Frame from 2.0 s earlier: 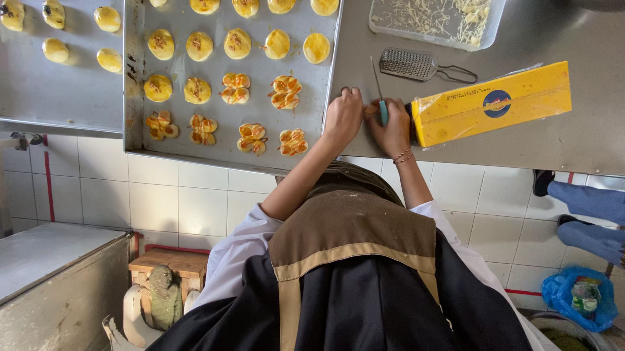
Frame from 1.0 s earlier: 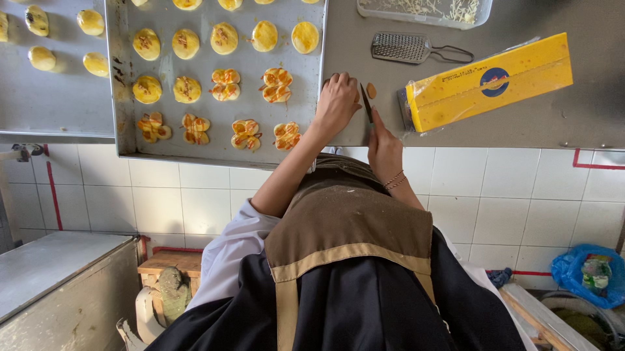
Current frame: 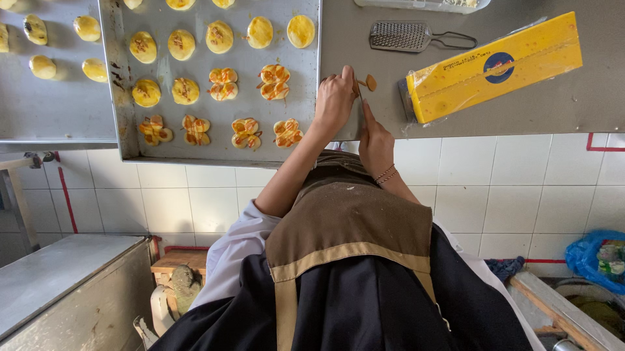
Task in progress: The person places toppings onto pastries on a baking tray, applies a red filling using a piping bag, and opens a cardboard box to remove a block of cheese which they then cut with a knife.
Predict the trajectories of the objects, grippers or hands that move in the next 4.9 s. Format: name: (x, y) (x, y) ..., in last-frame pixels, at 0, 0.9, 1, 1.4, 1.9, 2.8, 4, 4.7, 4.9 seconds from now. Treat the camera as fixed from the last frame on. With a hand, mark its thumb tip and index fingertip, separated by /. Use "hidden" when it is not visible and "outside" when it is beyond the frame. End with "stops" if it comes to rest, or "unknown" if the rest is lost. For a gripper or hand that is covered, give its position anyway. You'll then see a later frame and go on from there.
knife with teal handle: (363, 105) (363, 103) (362, 103) (380, 101) (380, 101) (378, 100) (394, 107) (378, 100) (376, 98)
sausage end piece: (355, 86) (356, 82) (356, 83) (345, 82) (332, 81) stops
left hand: (349, 92)/(348, 82) (347, 87)/(349, 77) (347, 87)/(350, 78) (366, 87)/(367, 86) (370, 84)/(369, 84) (369, 87)/(372, 84) (351, 84)/(383, 68) (357, 104)/(356, 88) (361, 106)/(359, 98)
right hand: (365, 125)/(367, 101) (364, 127)/(362, 104) (364, 126)/(363, 102) (383, 119)/(385, 95) (384, 119)/(384, 96) (379, 121)/(381, 98) (395, 122)/(396, 102) (381, 113)/(382, 89) (379, 112)/(380, 88)

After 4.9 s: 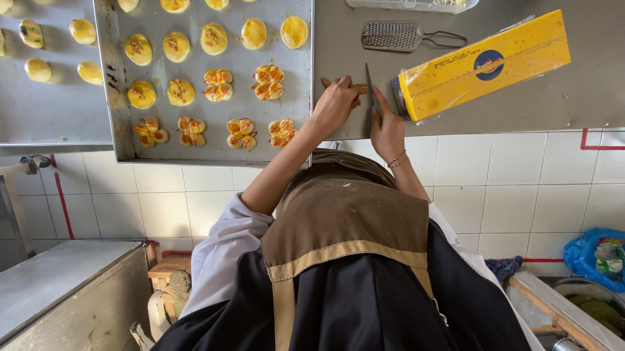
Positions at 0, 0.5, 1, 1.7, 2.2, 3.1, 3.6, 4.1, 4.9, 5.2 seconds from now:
knife with teal handle: (371, 96) (375, 99) (374, 104) (371, 105) (371, 103) (366, 105) (369, 104) (366, 107) (392, 102) (389, 89)
left hand: (357, 103)/(355, 96) (362, 97)/(360, 91) (362, 95)/(363, 89) (363, 96)/(360, 91) (358, 95)/(360, 88) (355, 94)/(357, 90) (356, 93)/(354, 92) (353, 95)/(354, 94) (347, 87)/(352, 79) (328, 81)/(329, 67)
right hand: (375, 109)/(375, 85) (377, 113)/(379, 91) (377, 123)/(377, 100) (374, 124)/(373, 101) (372, 122)/(373, 100) (369, 126)/(368, 106) (371, 124)/(371, 104) (368, 126)/(367, 107) (390, 130)/(391, 105) (381, 112)/(386, 92)

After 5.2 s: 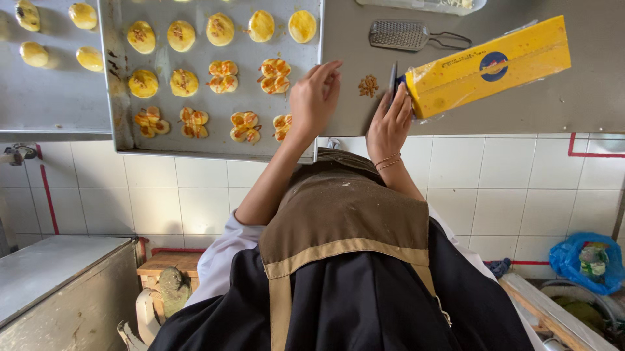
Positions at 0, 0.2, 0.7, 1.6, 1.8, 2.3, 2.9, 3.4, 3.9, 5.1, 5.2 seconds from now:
knife with teal handle: (394, 90) (362, 88) stops
cut sausage pieces: (368, 86) (365, 83) (353, 85) (329, 89) (329, 89) hidden hidden hidden hidden hidden hidden
left hand: (337, 78)/(339, 64) (304, 86)/(306, 70) (235, 100)/(239, 87) (130, 118)/(129, 105) (128, 120)/(127, 107) (138, 108)/(138, 94) (153, 98)/(157, 86) (165, 100)/(170, 91) (151, 110)/(152, 97) (149, 105)/(149, 93) (150, 104)/(152, 92)
right hand: (386, 111)/(392, 91) (362, 86)/(376, 64) (361, 89)/(354, 76) (230, 26)/(226, 24) (229, 23)/(225, 20) (263, 21)/(262, 21) (317, 84)/(304, 63) (320, 100)/(313, 82) (307, 33)/(303, 29) (266, 19)/(262, 13) (301, 12)/(290, 2)

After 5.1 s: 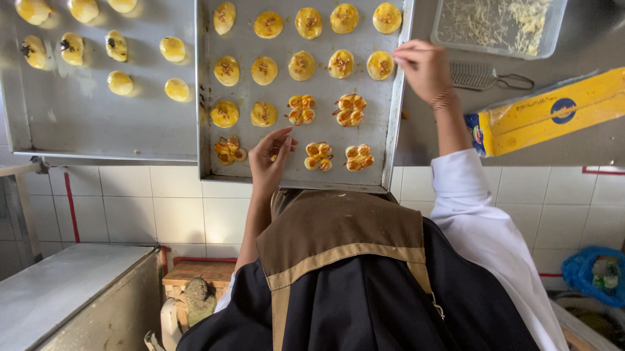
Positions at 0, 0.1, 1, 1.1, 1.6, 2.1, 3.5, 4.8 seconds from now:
left hand: (289, 140)/(290, 128) (289, 139)/(292, 128) (309, 143)/(313, 132) (311, 144)/(314, 133) (296, 147)/(295, 135) (241, 132)/(241, 119) (11, 108)/(16, 97) outside
right hand: (398, 61)/(396, 56) (443, 60)/(436, 51) (435, 123)/(442, 110) (433, 125)/(431, 114) (434, 65)/(435, 62) (381, 4)/(375, 2) unknown

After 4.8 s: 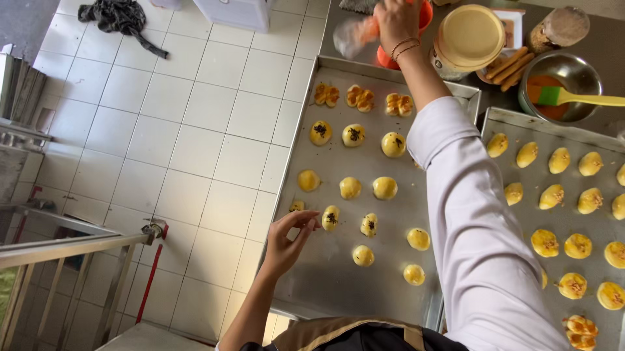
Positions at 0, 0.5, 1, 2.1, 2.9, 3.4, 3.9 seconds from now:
piping bag of red sauce: (371, 27) (475, 115) outside (596, 233) (590, 241) (583, 263) (589, 275)
left hand: (312, 221)/(317, 212) (371, 96)/(370, 66) outside outside outside outside outside

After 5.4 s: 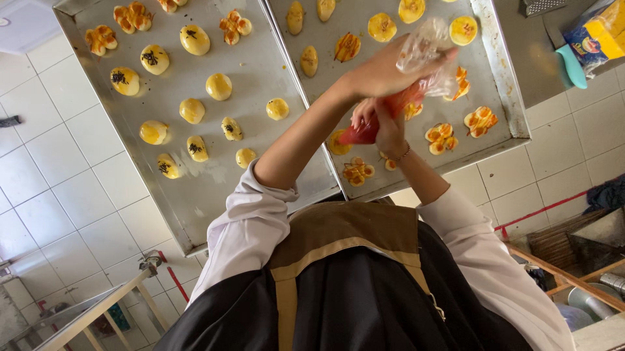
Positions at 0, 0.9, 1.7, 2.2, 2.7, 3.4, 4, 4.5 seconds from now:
piping bag of red sauce: (393, 102) (418, 106) (462, 93) (459, 24) (462, 22) outside outside outside
left hand: (447, 61)/(450, 50) (470, 67)/(470, 55) (530, 45)/(519, 37) outside outside outside outside outside
right hand: (378, 97)/(372, 116) (413, 95)/(406, 95) (454, 84)/(439, 102) (459, 12)/outside (474, 6)/outside outside outside outside

